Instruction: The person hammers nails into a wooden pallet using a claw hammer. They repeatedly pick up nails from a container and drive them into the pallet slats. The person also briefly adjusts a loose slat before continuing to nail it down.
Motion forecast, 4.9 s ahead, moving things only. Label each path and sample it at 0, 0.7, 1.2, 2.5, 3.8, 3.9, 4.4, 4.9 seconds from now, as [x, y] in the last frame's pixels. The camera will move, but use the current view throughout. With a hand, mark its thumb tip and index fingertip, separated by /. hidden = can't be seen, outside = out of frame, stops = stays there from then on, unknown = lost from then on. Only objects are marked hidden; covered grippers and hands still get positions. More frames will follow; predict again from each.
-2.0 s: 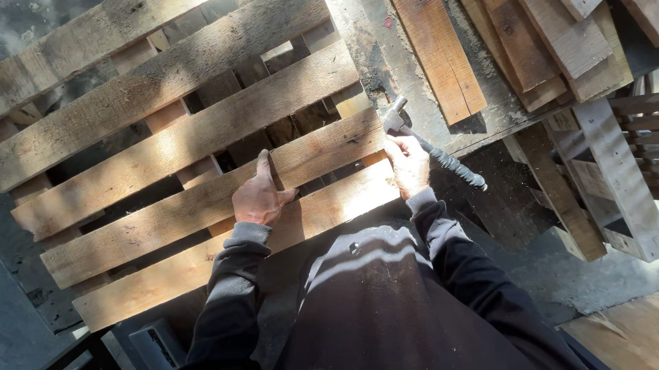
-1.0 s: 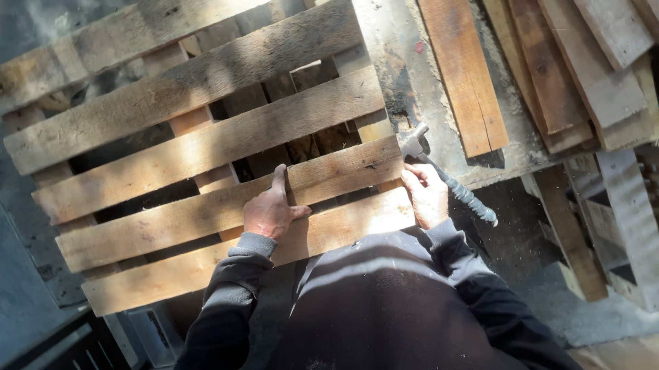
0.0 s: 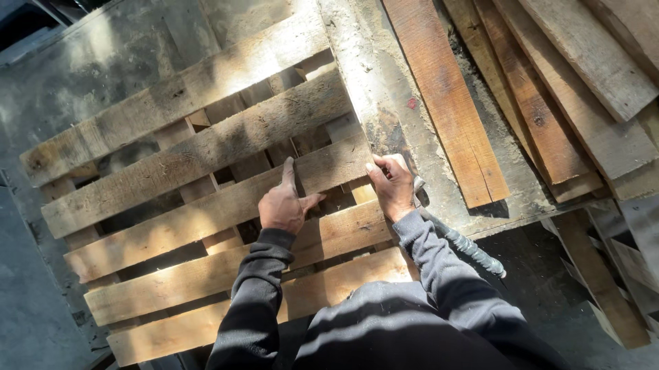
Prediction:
claw hammer: [451, 234] hidden hidden [449, 216] [379, 130] [388, 119] [445, 150] [414, 194]
handful of nails: hidden hidden hidden [324, 218] [339, 102] [341, 101] hidden hidden
tan wooden slat with chipped end: [224, 209] [201, 214] stops
rough grey-brown wooden slat: [201, 154] [193, 159] [189, 160] [184, 159] stops
left hand: [324, 197]/[285, 156] [315, 140]/[277, 94] [319, 139]/[280, 95] [319, 219]/[322, 223] [347, 104]/[347, 99] [346, 103]/[345, 99] [323, 91]/[325, 79] [349, 127]/[318, 89]
right hand: [370, 166]/[375, 160] [351, 110]/[355, 102] [352, 107]/[354, 102] [473, 240]/[479, 228] [416, 184]/[424, 189] [417, 179]/[423, 183] [459, 211]/[455, 208] [433, 244]/[432, 246]

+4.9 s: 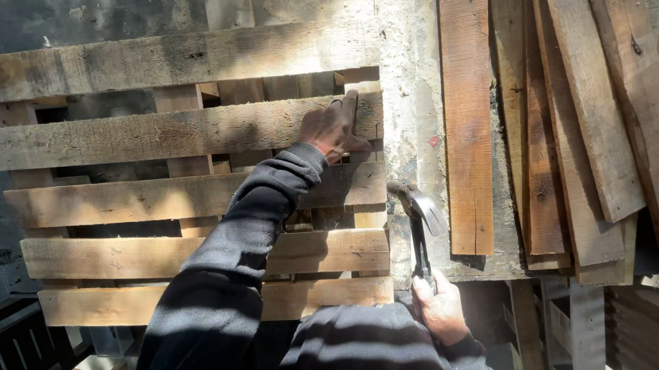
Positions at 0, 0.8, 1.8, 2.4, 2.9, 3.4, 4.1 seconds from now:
claw hammer: [419, 236] [439, 229] [428, 244] [418, 222] [424, 160] [445, 159] [428, 213]
left hand: [372, 145]/[352, 94] [363, 212]/[347, 156] [360, 264]/[342, 222] [335, 126]/[335, 131] [330, 124]/[320, 116] [330, 125]/[323, 119] [336, 129]/[332, 122]
right hand: [416, 280]/[413, 280] [432, 273]/[431, 278] [425, 288]/[424, 297] [419, 266]/[418, 270] [440, 206]/[441, 202] [448, 190]/[445, 195] [414, 255]/[413, 254]

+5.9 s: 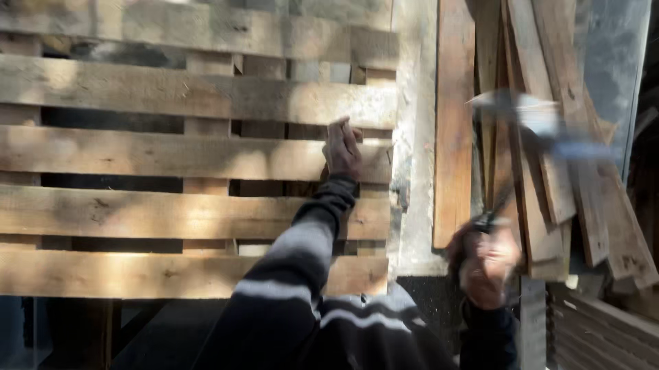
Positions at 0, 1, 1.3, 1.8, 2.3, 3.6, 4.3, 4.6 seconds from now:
claw hammer: [515, 170] [430, 201] [524, 171] [564, 164] [488, 181] [380, 277] [419, 290] [402, 277]
handful of nails: hidden [382, 154] hidden hidden hidden [376, 210] hidden hidden
left hand: [346, 123]/[348, 118] [376, 150]/[379, 148] [351, 132]/[353, 125] [349, 130]/[350, 117] [350, 129]/[346, 121] [375, 214]/[377, 207] [368, 220]/[360, 189] [363, 248]/[351, 188]
right hand: [481, 236]/[470, 232] [417, 244]/[415, 243] [484, 255]/[468, 259] [521, 252]/[506, 249] [456, 237]/[448, 236] [371, 318]/[372, 323] [396, 328]/[394, 329] [387, 314]/[386, 318]

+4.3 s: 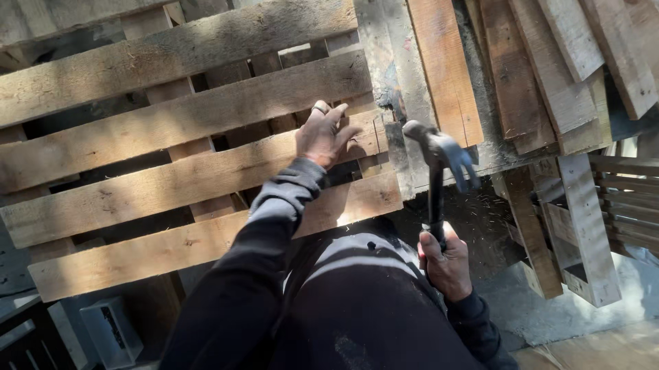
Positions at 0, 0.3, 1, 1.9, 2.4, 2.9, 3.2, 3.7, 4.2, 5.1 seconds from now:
claw hammer: [436, 187] [419, 183] [494, 165] [494, 133] [430, 142] [407, 108] [382, 74] [388, 89] outside outside
handful of nails: hidden hidden hidden hidden hidden [325, 104] [332, 61] outside hidden hidden
left hand: [364, 134]/[346, 104] [368, 165]/[336, 107] [346, 133]/[328, 104] [318, 109]/[317, 99] [308, 102]/[309, 103] [307, 78]/[325, 77] [319, 25]/[328, 27] outside outside outside
right hand: [421, 230]/[420, 233] [412, 224]/[412, 229] [452, 229]/[439, 223] [488, 212]/[466, 213] [428, 201]/[421, 209] [405, 163]/[403, 180] [387, 111]/[394, 123] [390, 130]/[391, 135] [424, 88]/[420, 78] [439, 29]/[437, 47]

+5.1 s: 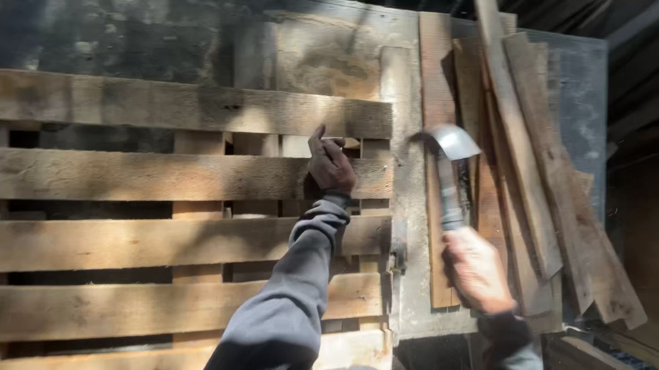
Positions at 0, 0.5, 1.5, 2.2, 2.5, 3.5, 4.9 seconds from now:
claw hammer: [448, 187] [426, 214] [391, 298] [375, 326] [365, 339] [370, 336] [411, 336]
handful of nails: hidden hidden [328, 252] [304, 302] [315, 303] hidden hidden
left hand: [326, 137]/[322, 123] [323, 131]/[326, 123] [330, 234]/[341, 232] [308, 273]/[316, 277] [317, 281]/[325, 289] [339, 282]/[341, 280] [356, 216]/[360, 208]
right hand: [458, 243]/[451, 250] [416, 252]/[410, 256] [379, 343]/[377, 356] [350, 364]/outside outside outside outside/[369, 368]

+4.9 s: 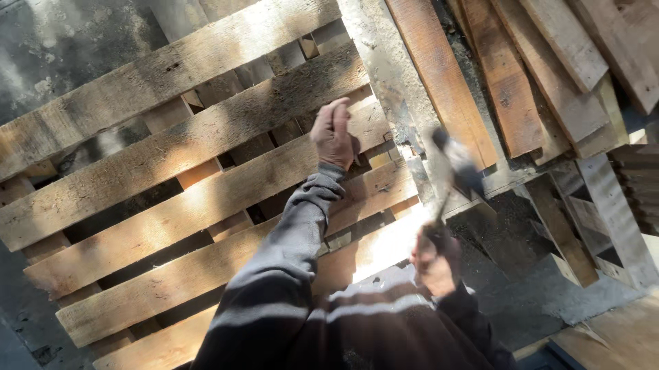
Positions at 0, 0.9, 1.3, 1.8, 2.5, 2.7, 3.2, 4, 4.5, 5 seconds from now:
claw hammer: [445, 195] [552, 216] [626, 229] [470, 160] [425, 237] [443, 241] [471, 234] [617, 274] outside [442, 202]
left hand: [348, 110]/[350, 101] [326, 99]/[322, 83] [332, 99]/[314, 76] [335, 87]/[340, 85] [389, 186]/[387, 174] [395, 181]/[395, 175] [399, 183]/[399, 176] [341, 170]/[339, 173] [336, 168]/[335, 170] [332, 162]/[335, 163]
right hand: [421, 241]/[416, 239] [621, 258]/[579, 239] [613, 243]/[557, 216] [445, 224]/[443, 231] [423, 278]/[417, 277] [435, 288]/[432, 282] [465, 280]/[459, 275] [609, 278]/[561, 275] [650, 290]/[605, 280] [453, 230]/[450, 233]

